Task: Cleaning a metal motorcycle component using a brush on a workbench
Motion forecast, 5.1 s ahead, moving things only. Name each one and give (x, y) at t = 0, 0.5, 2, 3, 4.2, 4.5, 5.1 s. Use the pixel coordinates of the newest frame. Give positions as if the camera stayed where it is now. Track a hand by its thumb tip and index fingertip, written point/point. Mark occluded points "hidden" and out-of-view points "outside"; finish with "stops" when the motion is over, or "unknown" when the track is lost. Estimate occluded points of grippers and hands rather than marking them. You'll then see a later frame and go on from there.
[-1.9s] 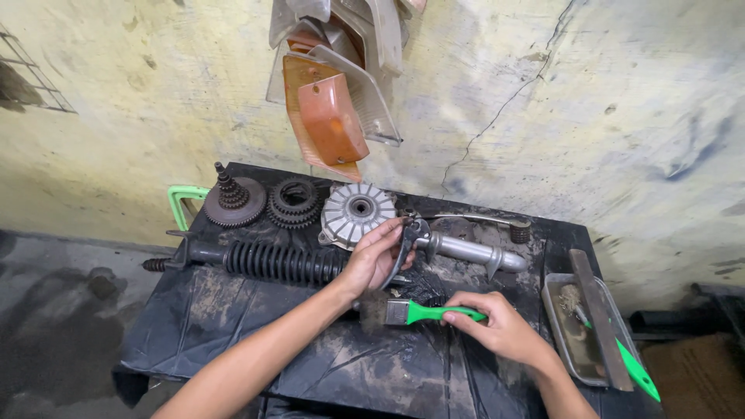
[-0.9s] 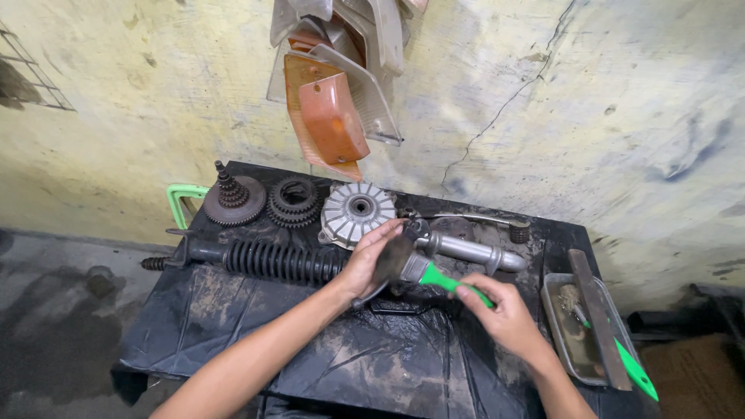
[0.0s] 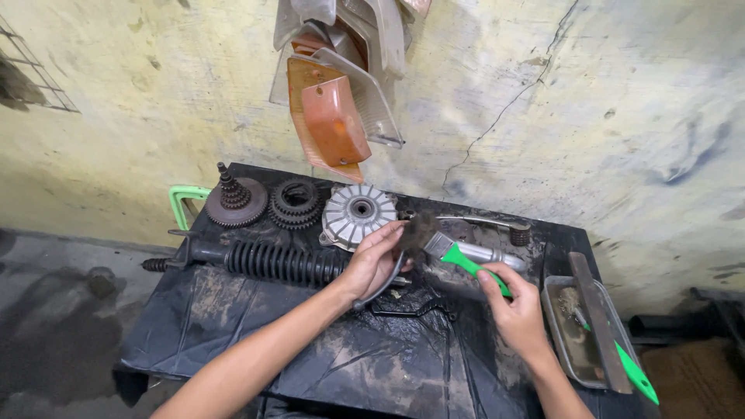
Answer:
green-handled paintbrush: (456, 256) (462, 252) (430, 297) (459, 259) (445, 277) (451, 269) (456, 264)
right hand: (482, 275)/(476, 277) (489, 275)/(485, 271) (458, 302)/(455, 305) (489, 275)/(483, 277) (475, 288)/(470, 300) (482, 284)/(477, 289) (486, 278)/(480, 280)

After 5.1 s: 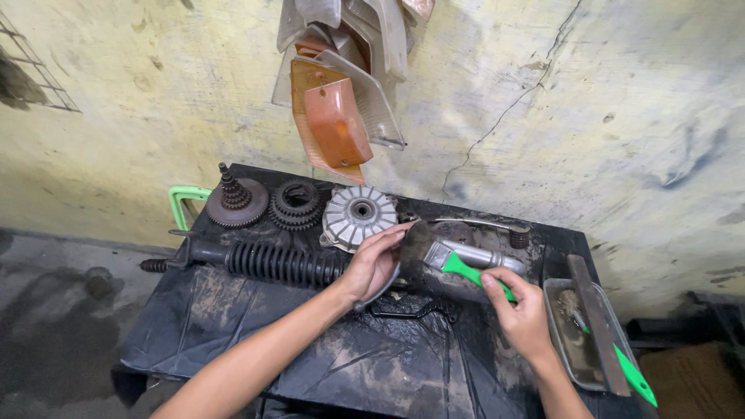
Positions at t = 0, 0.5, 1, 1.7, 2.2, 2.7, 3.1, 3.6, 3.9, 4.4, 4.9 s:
green-handled paintbrush: (456, 265) (451, 265) (474, 247) (460, 256) (446, 275) (466, 249) (464, 252) (456, 266) (464, 253) (454, 264) (460, 253)
right hand: (486, 279)/(480, 282) (480, 282)/(472, 288) (501, 270)/(494, 277) (490, 274)/(483, 276) (479, 287)/(474, 290) (494, 272)/(488, 272) (492, 274)/(486, 273) (487, 283)/(482, 284) (491, 276)/(486, 273) (485, 282)/(479, 281) (487, 275)/(479, 273)

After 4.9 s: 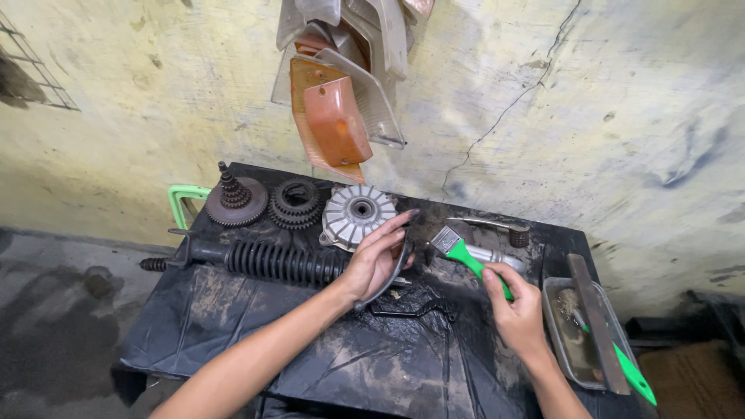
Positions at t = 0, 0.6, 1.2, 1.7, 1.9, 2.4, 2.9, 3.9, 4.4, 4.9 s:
green-handled paintbrush: (460, 251) (456, 262) (451, 266) (459, 258) (458, 258) (461, 252) (470, 247) (468, 249) (463, 253) (468, 249)

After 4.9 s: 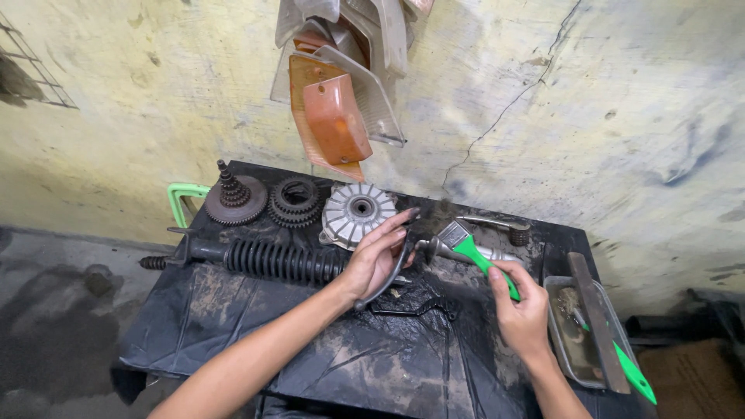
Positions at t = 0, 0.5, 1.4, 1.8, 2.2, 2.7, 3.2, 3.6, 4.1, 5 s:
green-handled paintbrush: (468, 248) (471, 247) (445, 275) (454, 266) (456, 256) (455, 255) (456, 251) (453, 255) stops
right hand: (494, 272)/(488, 270) (497, 273)/(492, 268) (475, 286)/(469, 289) (486, 276)/(478, 280) (490, 255)/(480, 267) (485, 265)/(471, 268) (485, 263)/(470, 265) (485, 264)/(472, 271) (482, 266)/(468, 273) (481, 266)/(467, 275)

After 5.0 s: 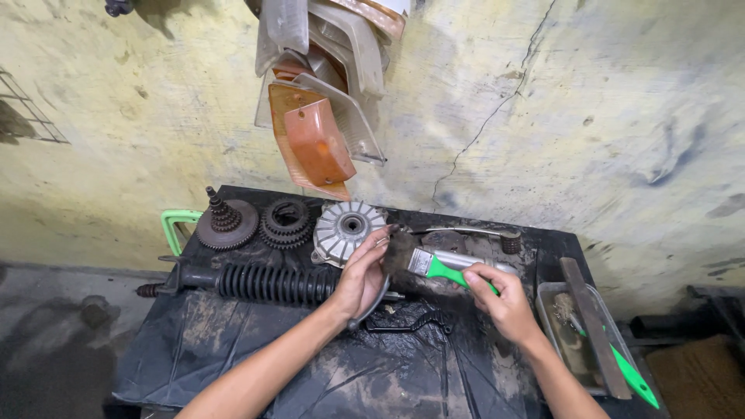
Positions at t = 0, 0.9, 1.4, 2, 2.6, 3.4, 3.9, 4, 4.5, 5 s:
green-handled paintbrush: (439, 269) (439, 265) (446, 258) (442, 262) (446, 261) (440, 277) (437, 287) (443, 273) (443, 268) (452, 253)
right hand: (470, 275)/(458, 285) (468, 276)/(461, 283) (475, 269)/(466, 276) (472, 272)/(465, 276) (478, 269)/(465, 275) (470, 276)/(462, 285) (466, 279)/(458, 287) (473, 272)/(464, 279) (471, 275)/(462, 279) (481, 263)/(473, 262)

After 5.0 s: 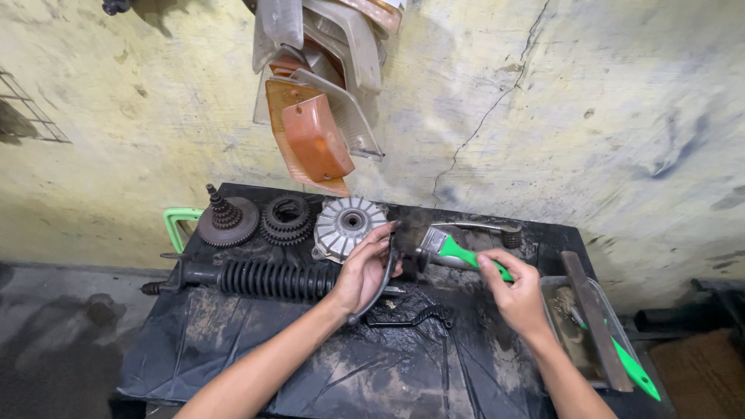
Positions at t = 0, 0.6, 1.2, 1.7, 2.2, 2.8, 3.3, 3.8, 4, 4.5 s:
green-handled paintbrush: (452, 249) (456, 242) (454, 243) (453, 241) (462, 233) (459, 236) (456, 236) (451, 243) (457, 235) (452, 246)

